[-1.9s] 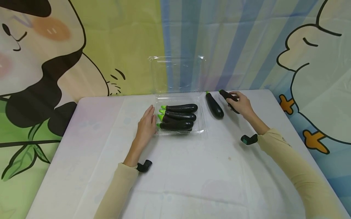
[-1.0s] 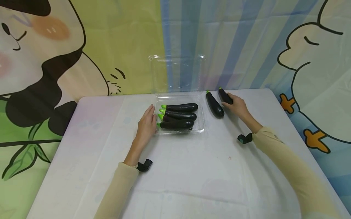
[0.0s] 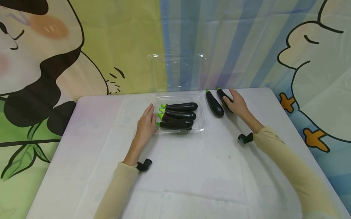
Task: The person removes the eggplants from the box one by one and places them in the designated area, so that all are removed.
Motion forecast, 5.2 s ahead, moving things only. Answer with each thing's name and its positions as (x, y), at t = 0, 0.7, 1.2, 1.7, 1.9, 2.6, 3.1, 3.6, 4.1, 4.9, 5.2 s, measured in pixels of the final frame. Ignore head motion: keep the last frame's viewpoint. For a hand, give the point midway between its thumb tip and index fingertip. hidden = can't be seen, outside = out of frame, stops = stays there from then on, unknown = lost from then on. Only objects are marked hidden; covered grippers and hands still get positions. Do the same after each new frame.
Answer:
dark purple eggplant with green stem: (176, 124) (176, 124) (176, 124) (176, 124) (177, 124) (183, 114) (194, 107) (203, 104) (219, 101) (239, 94) (243, 93)
right hand: (225, 92) (180, 117) (171, 125) (172, 126) (173, 125) (184, 115) (194, 108) (201, 104) (217, 99) (237, 92) (241, 91)

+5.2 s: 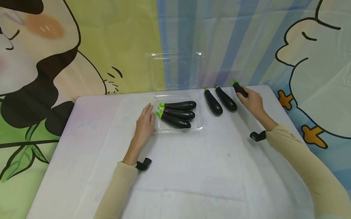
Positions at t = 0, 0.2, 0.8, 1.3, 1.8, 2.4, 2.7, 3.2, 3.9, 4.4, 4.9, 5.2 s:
dark purple eggplant with green stem: (241, 91) (243, 93) (242, 95) (240, 96) stops
right hand: (240, 89) (241, 89) (239, 91) (237, 91) (236, 92) (237, 89) (223, 91) (186, 112) (165, 118) (163, 117) (164, 120) (164, 121)

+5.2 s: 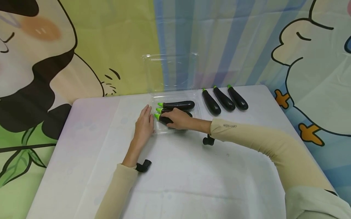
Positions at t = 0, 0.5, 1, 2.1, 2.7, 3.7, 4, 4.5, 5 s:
dark purple eggplant with green stem: (172, 122) (171, 122) (172, 119) (195, 114) (217, 121) (224, 134) stops
right hand: (162, 122) (162, 121) (162, 119) (189, 111) (213, 117) (221, 131) stops

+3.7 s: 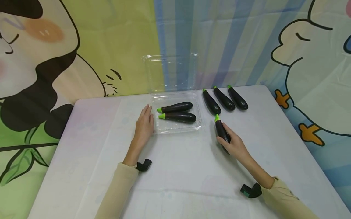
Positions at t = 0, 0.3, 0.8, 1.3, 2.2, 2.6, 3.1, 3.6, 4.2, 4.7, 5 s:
right hand: (220, 131) (220, 132) (220, 132) (220, 131) (223, 127) (215, 127) (202, 131) (181, 121) (173, 116) (167, 119) (165, 120)

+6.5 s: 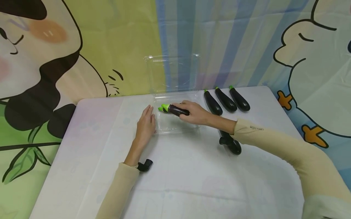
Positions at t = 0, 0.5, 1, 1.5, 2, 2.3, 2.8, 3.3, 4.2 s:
dark purple eggplant with green stem: (180, 111) (185, 110) (196, 114) (212, 119) (232, 124) (241, 128) (243, 133) stops
right hand: (175, 109) (179, 110) (193, 113) (211, 118) (231, 124) (241, 127) stops

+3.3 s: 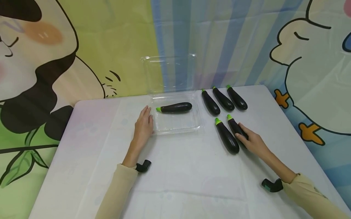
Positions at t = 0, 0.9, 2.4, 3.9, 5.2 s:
right hand: (238, 129) (240, 127) (195, 118) (168, 108) (170, 110)

